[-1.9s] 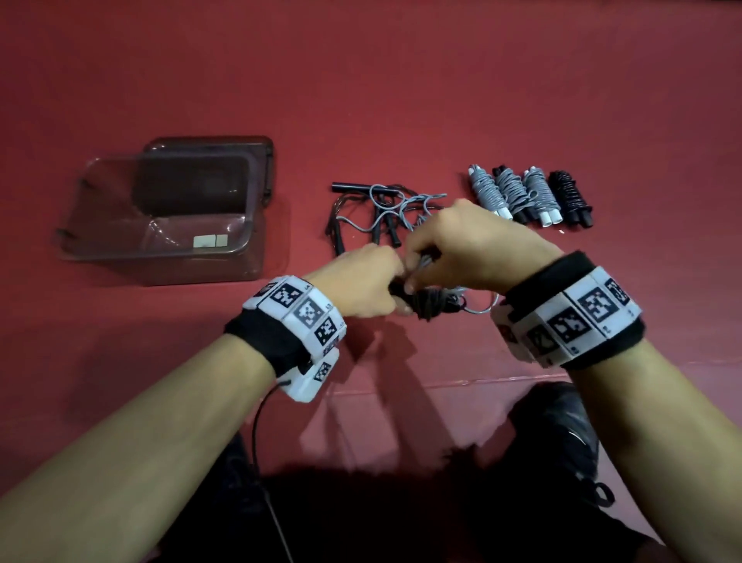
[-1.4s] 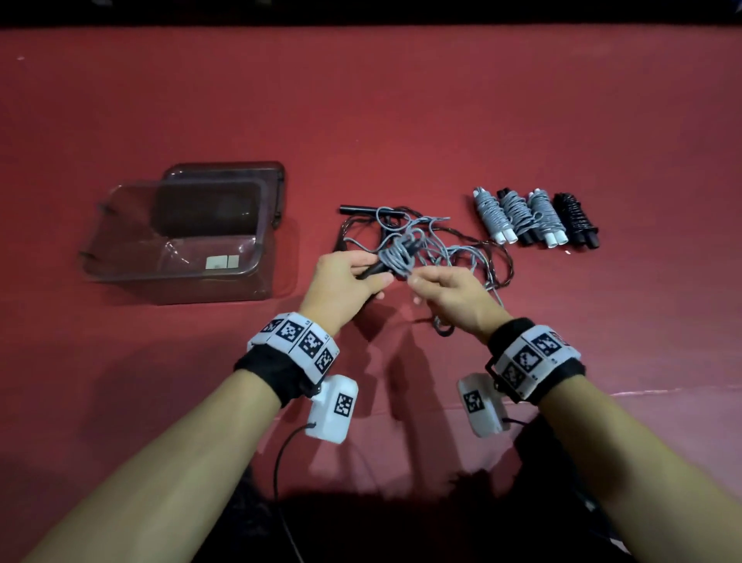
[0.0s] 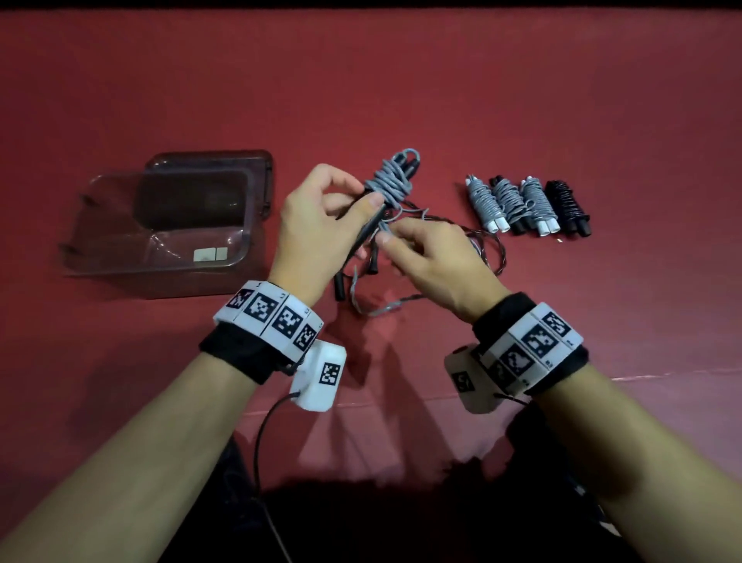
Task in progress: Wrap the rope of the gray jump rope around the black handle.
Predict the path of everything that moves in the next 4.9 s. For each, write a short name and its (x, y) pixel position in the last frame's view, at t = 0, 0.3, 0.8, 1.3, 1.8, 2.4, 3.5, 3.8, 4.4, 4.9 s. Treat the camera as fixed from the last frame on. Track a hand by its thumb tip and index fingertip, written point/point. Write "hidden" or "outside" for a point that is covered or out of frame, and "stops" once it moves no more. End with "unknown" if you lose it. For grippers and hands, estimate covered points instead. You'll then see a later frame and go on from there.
gray jump rope with black handles: (384, 193) (391, 192) (395, 197) (398, 284) (405, 244) (343, 207) (344, 180) (371, 178) (432, 312) (407, 247)
left hand: (376, 195)/(357, 197) (393, 202)/(371, 200) (389, 231)/(373, 207) (374, 299)/(379, 269) (375, 269)/(370, 237) (340, 227)/(321, 213) (339, 211)/(329, 173) (360, 209)/(350, 171) (397, 324)/(410, 290) (386, 273)/(378, 252)
right hand: (377, 235)/(398, 261) (389, 215)/(410, 237) (398, 222)/(417, 238) (395, 270)/(385, 268) (403, 260)/(406, 276) (375, 271)/(375, 272) (414, 244)/(457, 197) (391, 231)/(401, 229) (403, 250)/(414, 254) (407, 262)/(406, 266)

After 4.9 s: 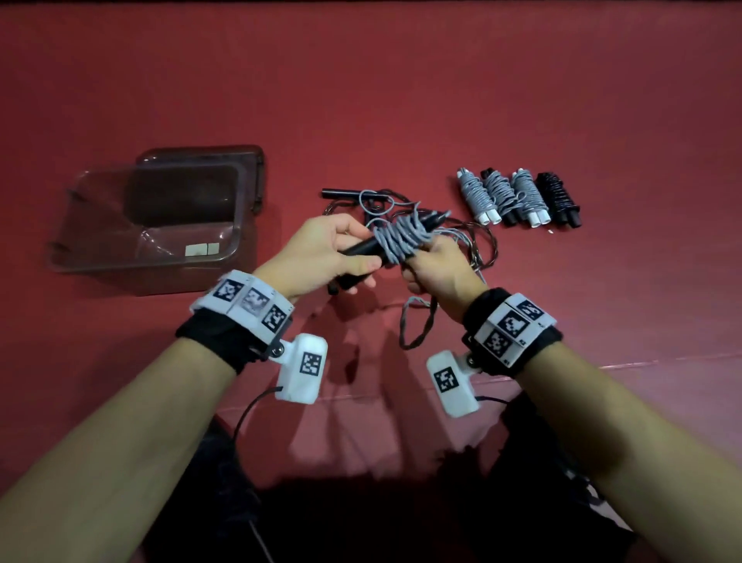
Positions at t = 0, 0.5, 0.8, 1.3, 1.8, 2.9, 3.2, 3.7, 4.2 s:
gray jump rope with black handles: (397, 238) (399, 232) (366, 222) (380, 282) (392, 275) (367, 236) (373, 259) (367, 239) (370, 262)
left hand: (376, 264)/(368, 244) (383, 243)/(375, 239) (353, 232)/(347, 231) (366, 285)/(370, 267) (372, 271)/(387, 233) (353, 227)/(374, 227) (372, 244)/(403, 257) (366, 227)/(378, 230) (375, 237)/(399, 261)
right hand: (397, 254)/(397, 257) (398, 235)/(395, 266) (378, 263)/(368, 266) (382, 281)/(388, 262) (389, 242)/(357, 267) (391, 248)/(395, 248) (393, 251)/(384, 235) (394, 234)/(386, 224) (390, 250)/(377, 243)

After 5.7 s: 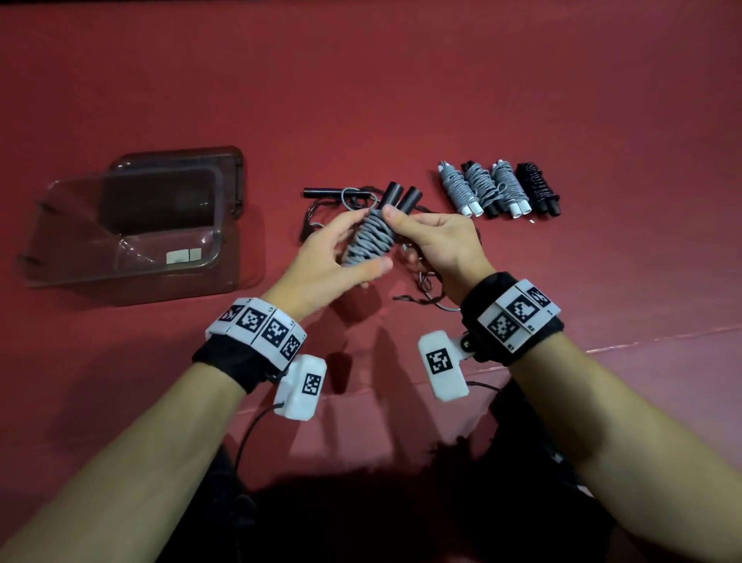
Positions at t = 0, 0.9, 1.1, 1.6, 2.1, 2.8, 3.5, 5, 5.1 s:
gray jump rope with black handles: (374, 232) (382, 258) (385, 262) (356, 247) (364, 259) (348, 252) (342, 250) (351, 251) (348, 254)
left hand: (391, 260)/(374, 215) (378, 287)/(381, 239) (385, 285)/(393, 242) (340, 226)/(361, 240) (366, 230)/(393, 255) (350, 223)/(360, 238) (340, 224)/(354, 237) (345, 223)/(367, 231) (345, 224)/(374, 239)
right hand: (386, 203)/(389, 234) (388, 225)/(393, 210) (388, 226)/(398, 211) (380, 237)/(378, 232) (385, 224)/(376, 242) (383, 237)/(377, 242) (365, 231)/(368, 209) (382, 235)/(381, 231) (382, 231)/(384, 228)

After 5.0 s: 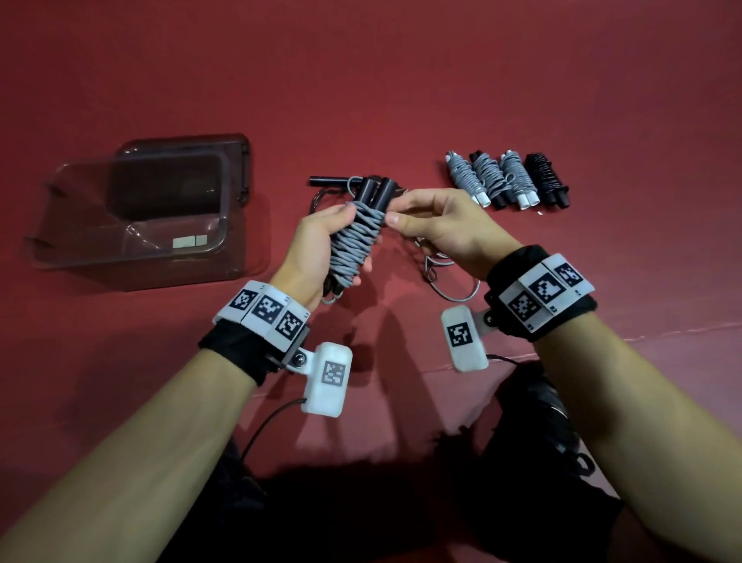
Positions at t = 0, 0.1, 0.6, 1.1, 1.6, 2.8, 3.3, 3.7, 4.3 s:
gray jump rope with black handles: (357, 237) (354, 240) (371, 240) (356, 236) (352, 244) (353, 254) (356, 251) (355, 253) (357, 244)
left hand: (351, 209)/(373, 217) (351, 209)/(381, 225) (369, 199)/(372, 202) (366, 207)/(373, 205) (360, 199)/(373, 222) (357, 204)/(364, 210) (368, 204)/(364, 212) (360, 218)/(358, 222) (364, 203)/(361, 214)
right hand: (388, 221)/(387, 217) (388, 217)/(391, 214) (384, 211)/(407, 223) (380, 211)/(385, 216) (380, 216)/(377, 216) (370, 244)/(379, 228) (378, 234)/(373, 197) (381, 234)/(371, 216) (371, 229)/(379, 228)

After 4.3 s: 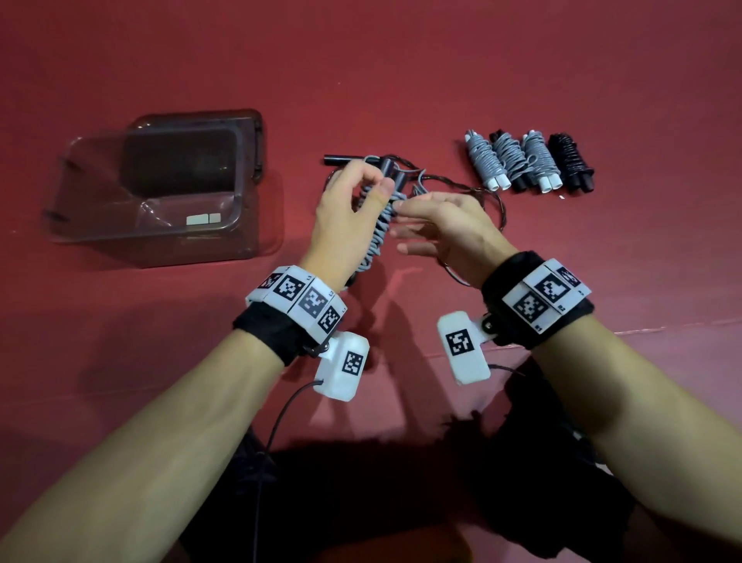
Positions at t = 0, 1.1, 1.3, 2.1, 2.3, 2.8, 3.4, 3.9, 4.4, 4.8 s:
gray jump rope with black handles: (376, 223) (365, 220) (367, 224) (368, 251) (359, 246) (346, 234) (347, 235) (348, 235) (377, 219) (440, 181)
left hand: (384, 181)/(381, 192) (395, 200)/(379, 199) (393, 198)/(379, 203) (381, 195)/(389, 237) (362, 194)/(383, 233) (333, 193)/(335, 182) (329, 195)/(332, 189) (326, 194)/(328, 190) (358, 192)/(378, 200) (436, 174)/(436, 164)
right hand: (391, 208)/(398, 207) (393, 214)/(405, 204) (403, 219)/(389, 210) (397, 232)/(384, 229) (387, 231)/(374, 228) (353, 295)/(369, 201) (352, 301)/(347, 219) (355, 305)/(352, 221) (374, 252)/(372, 201) (446, 155)/(436, 179)

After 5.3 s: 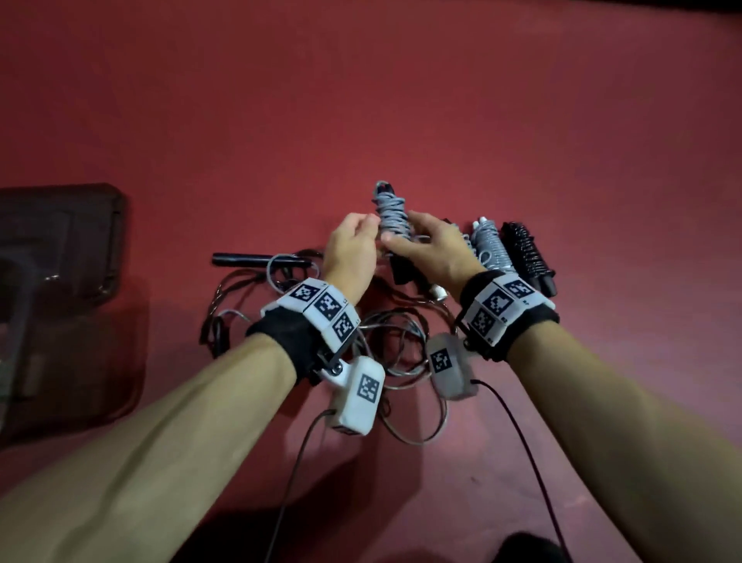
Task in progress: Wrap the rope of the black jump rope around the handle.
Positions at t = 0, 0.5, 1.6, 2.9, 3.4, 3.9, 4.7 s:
gray jump rope with black handles: (394, 224) (387, 235) (394, 250) stops
black jump rope: (313, 276) (313, 276) (236, 320) (242, 359) (258, 373) (242, 362) (249, 294)
gray jump rope with black handles: (394, 348) (394, 348) (289, 353) (287, 388) (284, 410) (290, 467) (279, 476)
left hand: (379, 208)/(390, 221) (389, 281)/(380, 254) (172, 354)/(152, 324) (215, 399)/(213, 393) (179, 354)/(180, 361) (201, 378)/(191, 341) (224, 260)/(272, 285)
right hand: (385, 240)/(397, 223) (380, 261)/(407, 237) (203, 381)/(218, 349) (241, 360)/(248, 364) (230, 395)/(256, 373) (241, 381)/(244, 393) (240, 291)/(235, 319)

